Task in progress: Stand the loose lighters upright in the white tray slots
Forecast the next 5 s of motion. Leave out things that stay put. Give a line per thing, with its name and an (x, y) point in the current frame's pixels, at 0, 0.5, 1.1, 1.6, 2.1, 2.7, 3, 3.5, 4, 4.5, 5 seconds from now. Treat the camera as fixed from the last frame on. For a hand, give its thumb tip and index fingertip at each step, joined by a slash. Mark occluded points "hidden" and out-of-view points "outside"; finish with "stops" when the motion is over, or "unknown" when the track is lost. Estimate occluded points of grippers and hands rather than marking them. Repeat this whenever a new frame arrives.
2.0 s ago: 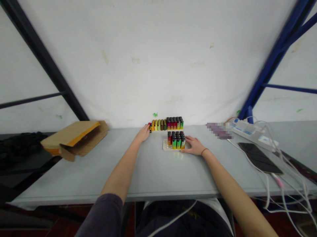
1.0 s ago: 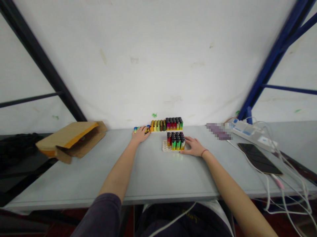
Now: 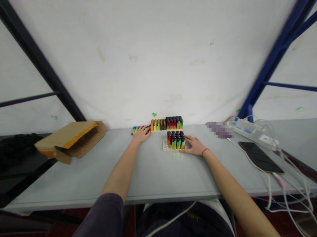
purple and yellow lighter: (149, 128) (151, 138) (155, 135) (159, 133) (157, 137) (158, 138) (159, 138) (160, 138) (167, 136) (174, 141) (174, 142)
red and yellow lighter: (139, 129) (138, 137) (139, 137) stops
green and yellow lighter: (136, 130) (135, 138) stops
blue and yellow lighter: (133, 130) (132, 139) stops
left hand: (151, 132)/(150, 128) (151, 143)/(152, 137) (158, 135)/(156, 135) (162, 134)/(162, 134) (153, 128)/(158, 138) (156, 134)/(158, 140) (154, 129)/(159, 140) (157, 131)/(159, 140) (169, 136)/(168, 137) (174, 141)/(174, 140) (158, 134)/(160, 133)

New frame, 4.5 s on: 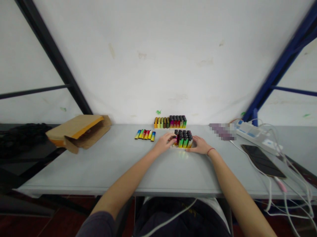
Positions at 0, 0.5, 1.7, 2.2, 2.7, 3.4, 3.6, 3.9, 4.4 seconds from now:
blue and yellow lighter: (153, 136) hidden (161, 133) (159, 134) (159, 135) (159, 135) (166, 134) (173, 137) (176, 142)
left hand: (176, 139)/(176, 138) (161, 131)/(163, 131) (159, 124)/(162, 135) (157, 130)/(159, 137) (155, 126)/(159, 136) (157, 128)/(160, 136) (167, 130)/(167, 134) (177, 136)/(175, 136) (176, 139)/(176, 136)

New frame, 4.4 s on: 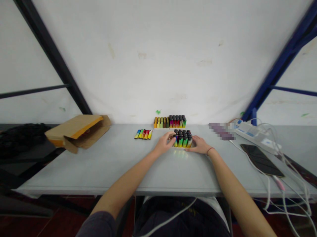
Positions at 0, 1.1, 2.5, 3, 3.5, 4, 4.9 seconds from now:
white and yellow lighter: (150, 134) (160, 135) (158, 133) (158, 133) (157, 133) (162, 132) (171, 134)
left hand: (176, 139)/(176, 136) (161, 136)/(159, 136) (156, 129)/(159, 136) unknown

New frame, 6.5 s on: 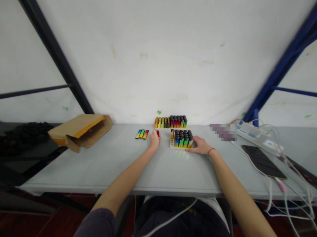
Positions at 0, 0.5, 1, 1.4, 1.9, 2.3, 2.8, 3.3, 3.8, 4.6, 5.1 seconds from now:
red and yellow lighter: (158, 134) (157, 134) (159, 133) (162, 133) (172, 136) stops
red and yellow lighter: (146, 134) (146, 134) (146, 134) (146, 134) (146, 134) (146, 134) (156, 134) (164, 133) (162, 134) stops

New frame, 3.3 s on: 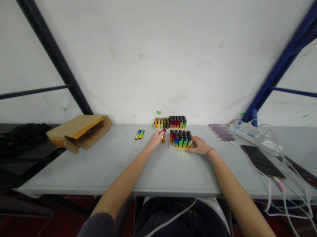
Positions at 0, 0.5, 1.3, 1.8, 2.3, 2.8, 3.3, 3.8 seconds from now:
red and yellow lighter: (163, 134) (161, 135) (161, 136) (160, 135) (160, 135) (166, 132) (171, 137) (171, 139)
left hand: (165, 130)/(165, 133) (160, 129)/(164, 133) (158, 131)/(160, 137) (155, 128)/(160, 137) (158, 131)/(160, 137) (166, 130)/(167, 130) (171, 136)/(171, 133) (151, 130)/(152, 129)

